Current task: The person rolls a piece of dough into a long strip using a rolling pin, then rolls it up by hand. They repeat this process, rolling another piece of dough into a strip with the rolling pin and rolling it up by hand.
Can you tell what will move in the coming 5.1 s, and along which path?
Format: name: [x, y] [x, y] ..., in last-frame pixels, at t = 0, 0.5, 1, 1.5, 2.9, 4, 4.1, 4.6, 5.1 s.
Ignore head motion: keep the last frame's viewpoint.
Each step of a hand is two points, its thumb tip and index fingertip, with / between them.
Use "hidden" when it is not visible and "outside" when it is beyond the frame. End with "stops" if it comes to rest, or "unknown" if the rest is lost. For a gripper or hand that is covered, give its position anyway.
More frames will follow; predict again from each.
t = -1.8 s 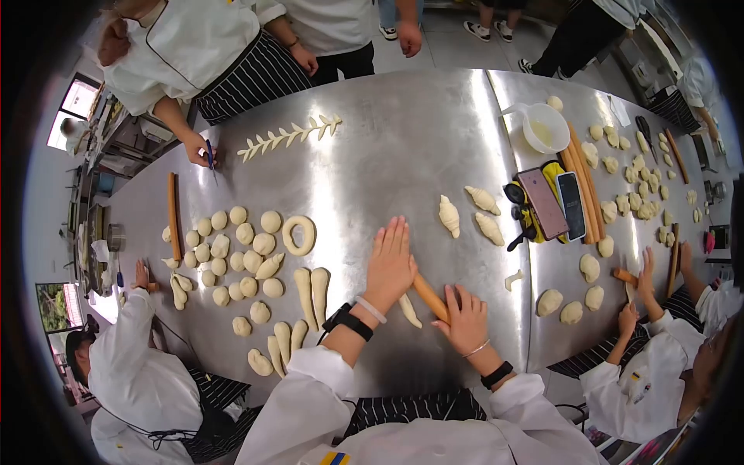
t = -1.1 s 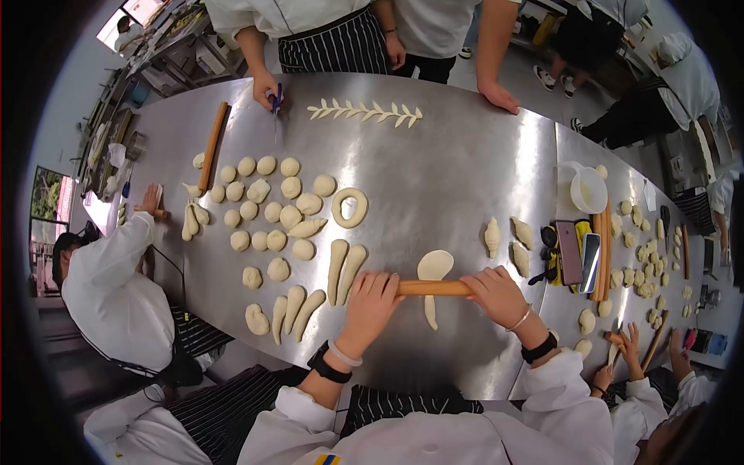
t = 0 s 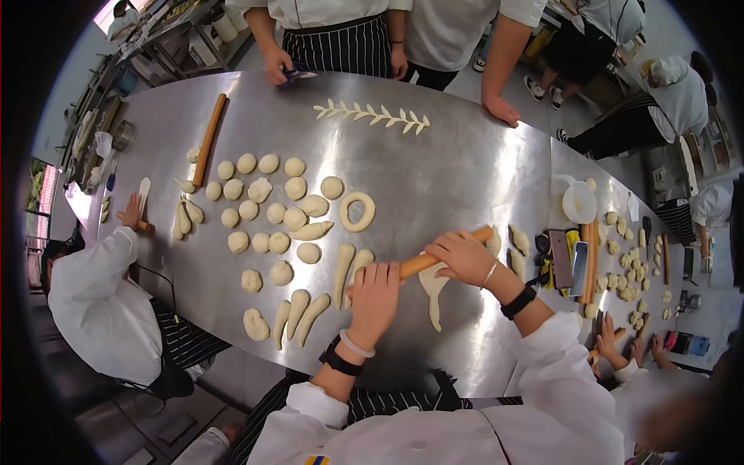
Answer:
wooden rolling pin: [424, 262] [449, 281] [445, 286] [445, 297] [439, 345] [436, 345] [435, 360] [432, 383] [435, 380]
tapered piece of dough: [434, 287] [434, 287] [429, 301] [431, 309] [429, 310] [429, 310] [429, 314] stops
left hand: [400, 279]/[392, 264] [440, 308]/[431, 304] [427, 309]/[433, 312] [429, 325]/[438, 330] [417, 360]/[424, 370] [412, 375]/[417, 384] [411, 376]/[416, 384] [408, 386]/[414, 394] [408, 387]/[414, 393]
right hand: [435, 269]/[429, 248] [462, 297]/[461, 279] [415, 294]/[418, 262] [415, 308]/[426, 272] [413, 368]/[429, 341] [414, 328]/[433, 306] [412, 350]/[430, 327] [410, 391]/[420, 369] [408, 394]/[421, 373]

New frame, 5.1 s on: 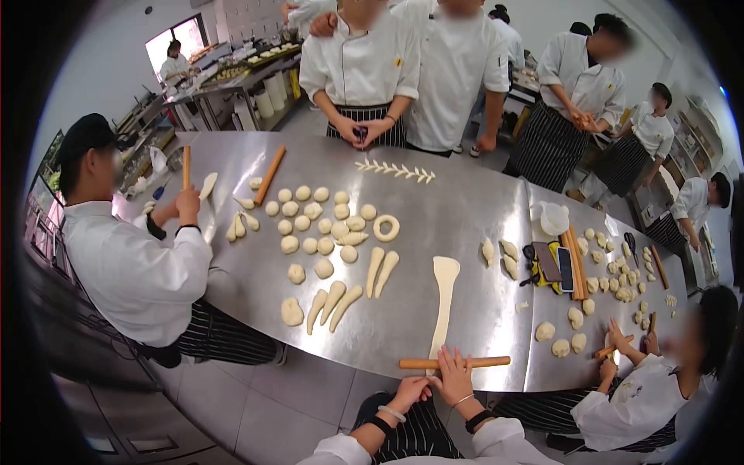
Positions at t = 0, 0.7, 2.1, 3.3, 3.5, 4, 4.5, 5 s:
wooden rolling pin: [455, 363] [452, 375] [467, 289] [493, 325] [502, 343] [523, 315] stops
tapered piece of dough: [444, 312] [443, 313] [443, 313] [443, 313] [444, 308] [442, 310] [444, 316] [459, 352]
left hand: [429, 376]/[434, 386] [419, 386]/[422, 371] [483, 242]/[482, 221] [447, 254]/[453, 236] [445, 262]/[452, 247] [447, 261]/[450, 258] [444, 283]/[445, 278] [469, 302]/[479, 289]
right hand: [429, 382]/[441, 355] [432, 404]/[442, 378] [484, 320]/[492, 302] [485, 329]/[493, 325] [497, 343]/[507, 344] [487, 285]/[495, 270] [462, 281]/[461, 276] [511, 302]/[504, 292]

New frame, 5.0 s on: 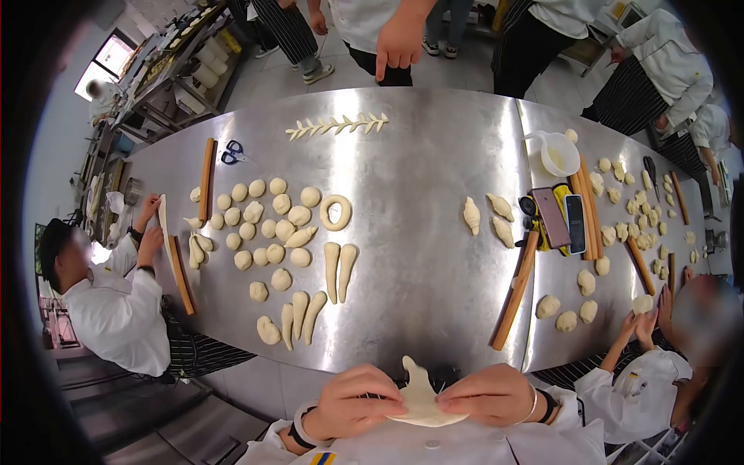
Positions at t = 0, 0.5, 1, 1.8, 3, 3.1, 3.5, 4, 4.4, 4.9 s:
wooden rolling pin: [517, 291] [517, 291] [517, 291] [524, 283] [433, 291] [434, 283] [437, 291] [432, 305] [422, 326] [442, 315]
tapered piece of dough: [420, 401] [424, 294] [404, 219] [404, 230] [400, 238] [401, 238] [402, 242] [398, 251] [396, 253] [394, 266]
left hand: [399, 409]/[406, 406] [395, 289]/[398, 277] [390, 172]/[389, 167] [401, 280]/[391, 272] [402, 311]/[410, 321] [402, 312]/[410, 322] [405, 322]/[413, 327] [405, 321]/[413, 326] [403, 327]/[410, 332] [403, 329]/[411, 334]
right hand: [457, 404]/[444, 401] [443, 296]/[436, 281] [421, 176]/[429, 178] [512, 293]/[525, 289] [393, 310]/[394, 282] [394, 297]/[399, 268] [395, 316]/[404, 285] [402, 292]/[409, 270] [400, 311]/[412, 289] [433, 327]/[428, 312]

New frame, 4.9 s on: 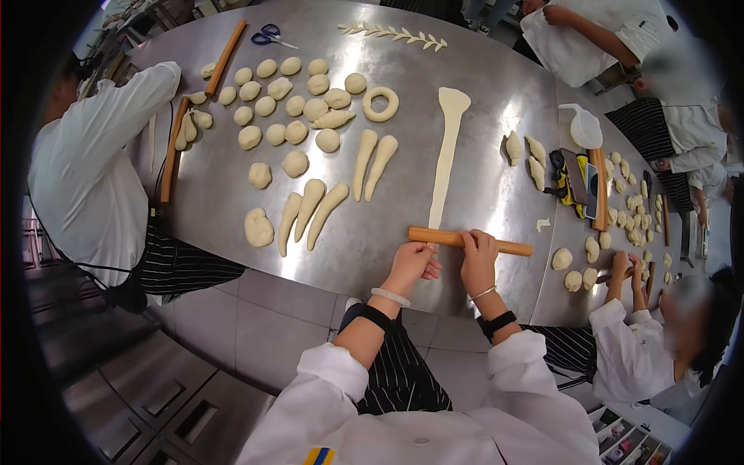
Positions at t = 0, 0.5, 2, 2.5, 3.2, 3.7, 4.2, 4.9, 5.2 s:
wooden rolling pin: [470, 241] [471, 227] [458, 294] [494, 279] [551, 232] stops
tapered piece of dough: [445, 165] [446, 166] [443, 190] [457, 176] [435, 175] [439, 169] [441, 170] [439, 176] [440, 179]
left hand: [432, 245]/[438, 253] [431, 245]/[437, 253] [405, 294]/[415, 278] [452, 238]/[465, 221] [455, 112]/[459, 90] [453, 100]/[456, 81] [450, 108]/[454, 86] [451, 120]/[454, 92] [449, 128]/[452, 99]
right hand: [466, 247]/[465, 228] [459, 207]/[459, 195] [414, 323]/[424, 293] [493, 308]/[503, 301] [470, 137]/[478, 119] [455, 99]/[464, 86] [454, 120]/[465, 98] unknown

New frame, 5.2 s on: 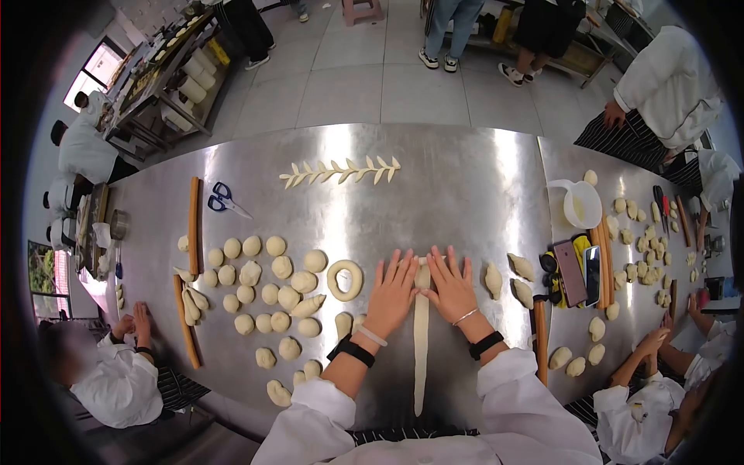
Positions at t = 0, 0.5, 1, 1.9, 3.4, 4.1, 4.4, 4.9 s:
left hand: [417, 289]/[414, 258] [417, 300]/[418, 268] [419, 307]/[421, 279] [408, 332]/[416, 308] [422, 404]/[434, 400] [416, 403]/[430, 396] [421, 406]/[429, 395] [421, 330]/[431, 322]
right hand: [421, 293]/[431, 257] [423, 312]/[433, 274] [428, 311]/[432, 280] [425, 335]/[426, 306] [415, 290]/[414, 280] [430, 326]/[432, 323] [426, 366]/[415, 366] [438, 375]/[426, 371]

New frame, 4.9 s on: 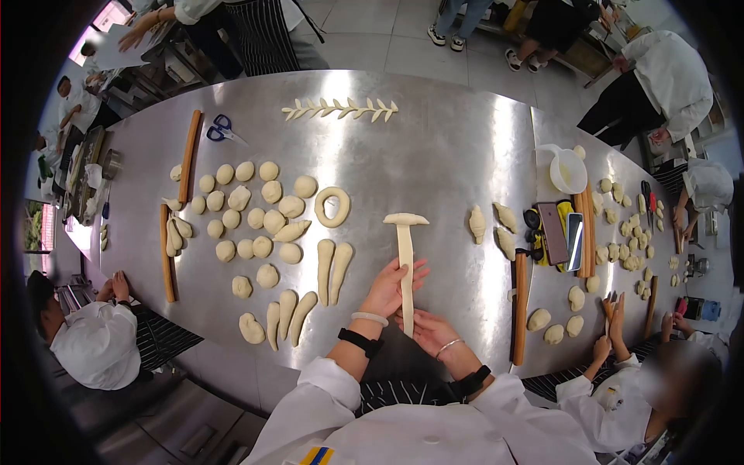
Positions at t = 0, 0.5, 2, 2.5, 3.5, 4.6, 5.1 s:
tapered piece of dough: [406, 264] [404, 255] [403, 269] [404, 271] [401, 279] [400, 292] [399, 300]
left hand: [403, 262]/[413, 256] [409, 280]/[417, 272] [407, 290]/[417, 282] [409, 292]/[419, 284] [402, 297]/[412, 295] [402, 312]/[412, 313] [402, 321]/[412, 320]
right hand: [416, 314]/[404, 310] [421, 239]/[419, 227] [404, 246]/[399, 236] [403, 254]/[397, 242] [406, 265]/[399, 253] [406, 279]/[400, 267] [405, 288]/[401, 277]

